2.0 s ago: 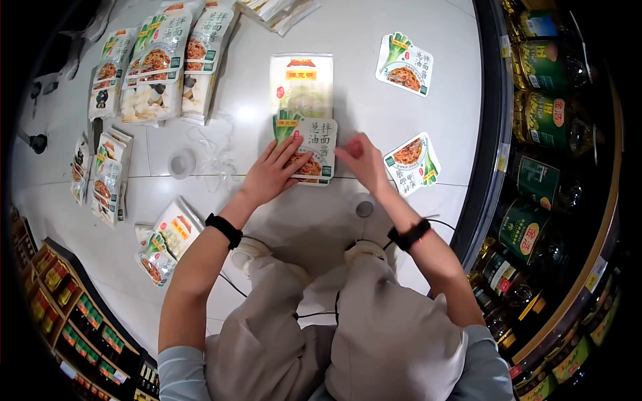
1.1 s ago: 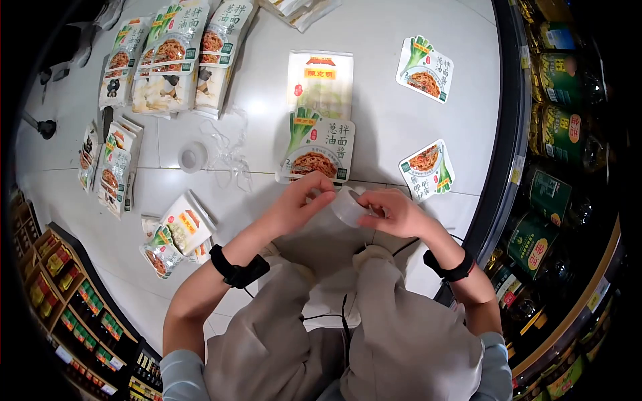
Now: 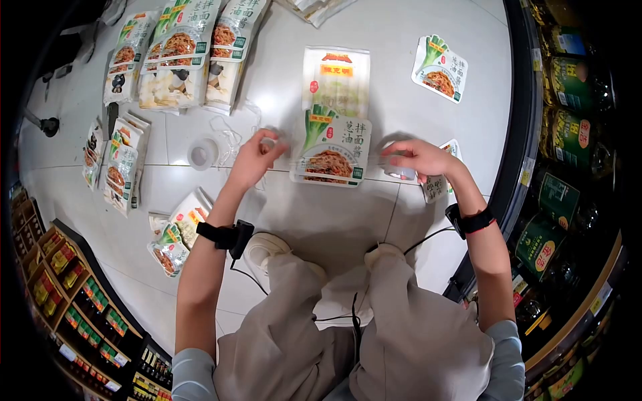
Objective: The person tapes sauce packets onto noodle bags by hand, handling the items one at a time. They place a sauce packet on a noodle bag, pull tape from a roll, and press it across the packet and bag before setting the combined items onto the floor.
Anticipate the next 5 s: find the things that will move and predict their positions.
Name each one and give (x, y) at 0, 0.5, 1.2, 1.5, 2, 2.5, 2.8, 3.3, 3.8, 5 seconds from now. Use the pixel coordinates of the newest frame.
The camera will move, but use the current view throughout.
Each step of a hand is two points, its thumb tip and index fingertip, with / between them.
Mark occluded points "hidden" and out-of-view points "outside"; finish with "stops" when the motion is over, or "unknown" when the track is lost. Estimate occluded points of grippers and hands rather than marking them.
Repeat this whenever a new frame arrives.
clear tape roll: (400, 166) (407, 165) (409, 164) (410, 164) (394, 161) (385, 178) (387, 184) (395, 187) (389, 164) (379, 161)
left hand: (285, 144)/(276, 142) (298, 148)/(295, 154) (298, 151)/(290, 121) (299, 154)/(292, 117) (278, 154)/(284, 140) (295, 163)/(290, 143) (298, 168)/(288, 143) (291, 172)/(282, 140) (281, 147)/(276, 147) (305, 145)/(310, 144)
right hand: (393, 159)/(385, 155) (401, 158)/(396, 157) (402, 158)/(397, 156) (401, 158)/(396, 155) (382, 149)/(376, 144) (374, 163)/(371, 153) (375, 170)/(373, 159) (381, 178)/(379, 172) (382, 148)/(375, 143) (372, 146)/(357, 149)

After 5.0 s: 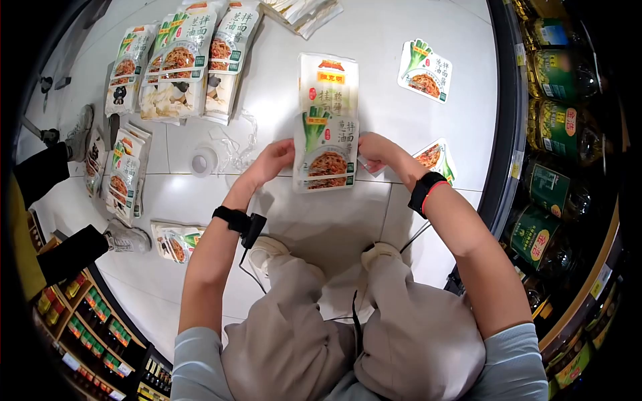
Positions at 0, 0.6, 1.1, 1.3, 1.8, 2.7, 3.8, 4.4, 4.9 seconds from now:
long white noodle bag with panda print: (327, 120) (333, 121) (354, 118) (354, 119) (350, 107) (323, 119) (320, 128) (336, 135) (335, 132)
scallion sauce packet: (328, 146) (342, 143) (362, 146) (361, 146) (352, 135) (327, 143) (323, 149) (329, 157) (329, 158)
scallion sauce packet: (325, 163) (341, 165) hidden hidden hidden (325, 163) (324, 170) (332, 178) (329, 180)
clear tape roll: (370, 162) hidden hidden hidden hidden (366, 160) (408, 159) (408, 168) (407, 176)
left hand: (299, 149)/(304, 149) (330, 140)/(337, 146) (341, 141)/(336, 140) (339, 139)/(336, 137) (355, 159)/(337, 131) (311, 162)/(306, 134) (305, 172)/(303, 143) (312, 184)/(312, 153) (309, 183)/(309, 148)
right hand: (363, 149)/(349, 152) (357, 147)/(355, 155) (349, 143)/(353, 152) (351, 146)/(354, 152) (352, 146)/(353, 155) (364, 146)/(359, 152) (397, 157)/(396, 157) (374, 159)/(365, 160) (409, 169)/(395, 170)

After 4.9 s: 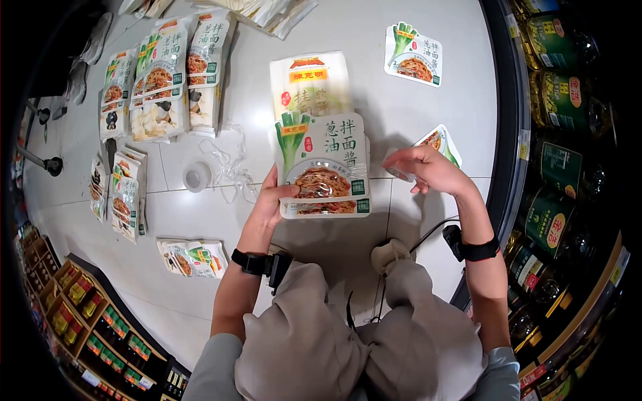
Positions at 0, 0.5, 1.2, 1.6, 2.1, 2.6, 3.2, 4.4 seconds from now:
long white noodle bag with panda print: (317, 131) (361, 134) (312, 135) (278, 90) (317, 121) (335, 123) stops
scallion sauce packet: (322, 158) (356, 175) (312, 129) (414, 72) stops
scallion sauce packet: (324, 181) (357, 209) (307, 163) (386, 37) stops
clear tape roll: (401, 169) hidden hidden hidden (373, 205) (458, 221) (413, 207) (457, 175)
left hand: (297, 188)/(295, 151) (313, 216)/(340, 161) (264, 162)/(289, 140) (245, 119)/(251, 111) (297, 185)/(305, 178) (428, 145)/(435, 121) (352, 205)/(340, 207) (202, 179)/(207, 172)
right hand: (402, 162)/(388, 164) (360, 185)/(346, 166) (319, 159)/(307, 163) (255, 129)/(258, 132) (369, 212)/(362, 183) (465, 220)/(471, 202) (436, 203)/(423, 173) (457, 167)/(450, 162)

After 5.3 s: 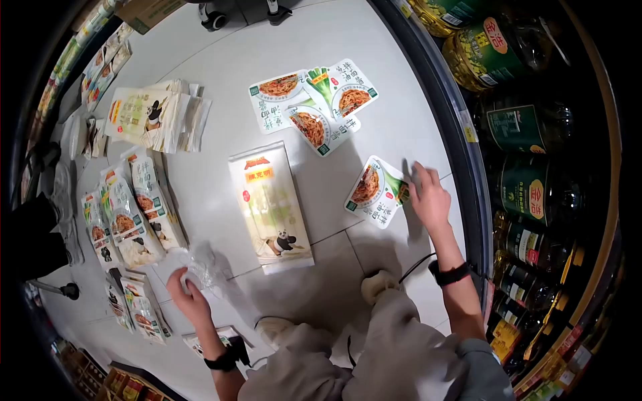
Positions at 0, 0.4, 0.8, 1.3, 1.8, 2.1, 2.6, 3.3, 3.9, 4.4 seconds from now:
scallion sauce packet: (320, 126) (320, 126) (320, 126) (322, 114) (319, 109) (295, 138) (283, 227) stops
scallion sauce packet: (345, 89) (343, 90) (323, 108) (275, 230) (277, 230) (284, 238) stops
clear tape roll: (417, 180) (424, 181) (424, 181) (424, 181) (424, 181) (424, 181) (424, 181) (424, 181) (424, 181) (377, 230)
left hand: (186, 279)/(184, 267) (274, 230)/(273, 215) (276, 221)/(275, 207) (263, 243)/(253, 227) (295, 259)/(285, 228) (288, 261)/(280, 237) (255, 246)/(246, 242) (256, 248)/(246, 238) (292, 253)/(283, 227) (295, 252)/(297, 234)
right hand: (413, 182)/(416, 162) (316, 132)/(326, 95) (336, 131)/(319, 108) (309, 157)/(319, 118) (330, 133)/(332, 125) (317, 188)/(320, 187) (298, 233)/(305, 213) (298, 235)/(303, 217) (389, 201)/(397, 180) (384, 245)/(384, 233)

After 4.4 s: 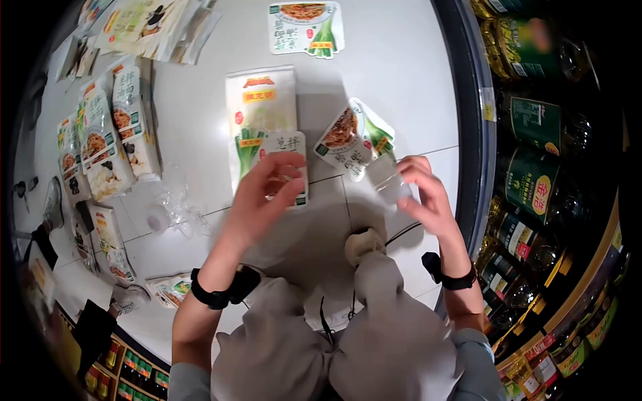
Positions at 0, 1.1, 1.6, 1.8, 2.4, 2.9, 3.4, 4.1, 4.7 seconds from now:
scallion sauce packet: (271, 163) (271, 163) (271, 163) (271, 163) (272, 168) (276, 155) (283, 156) (278, 171) (278, 173)
clear tape roll: (388, 178) (343, 173) (330, 170) (322, 174) (321, 176) (330, 175) (342, 178) (337, 184) (360, 182)
left hand: (295, 184)/(300, 162) (178, 181)/(176, 177) (215, 177)/(215, 171) (230, 174)/(231, 162) (237, 180)/(237, 167) (238, 175)/(246, 169) (225, 184)/(227, 176) (248, 201)/(241, 206) (227, 201)/(224, 207)
right hand: (399, 195)/(401, 180) (330, 170)/(330, 167) (316, 156)/(316, 158) (311, 159)/(309, 161) (310, 162)/(309, 166) (312, 155)/(310, 154) (323, 157)/(321, 156) (314, 162)/(317, 167) (336, 168)/(335, 170)

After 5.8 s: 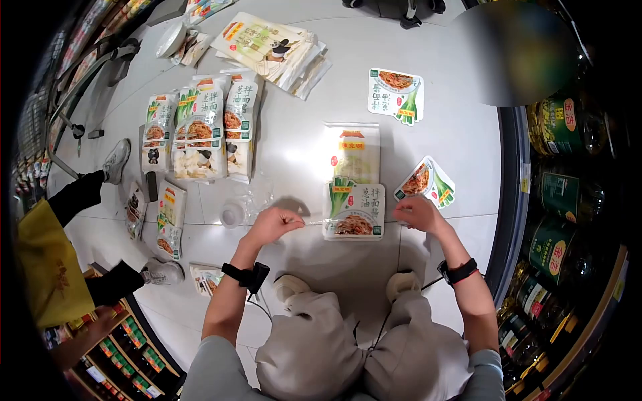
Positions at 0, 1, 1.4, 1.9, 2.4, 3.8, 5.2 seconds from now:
long white noodle bag with panda print: (352, 179) (363, 175) (379, 180) (388, 185) (385, 170) (346, 171) (360, 186)
scallion sauce packet: (356, 208) (368, 195) (383, 216) hidden hidden (342, 195) (337, 197)
scallion sauce packet: (353, 217) hidden hidden hidden hidden (338, 209) hidden
clear tape roll: (403, 218) hidden hidden hidden hidden (397, 222) (362, 225)
left hand: (301, 223)/(294, 223) (333, 207)/(336, 213) (360, 201)/(357, 205) (364, 199)/(367, 197) (371, 217)/(360, 191) (328, 197)/(331, 189) (317, 208)/(334, 199)
right hand: (394, 211)/(398, 213) (381, 204)/(387, 206) (381, 206)/(383, 202) (371, 200)/(378, 194) (368, 201)/(371, 196) (387, 210)/(380, 208) (350, 199)/(339, 190)

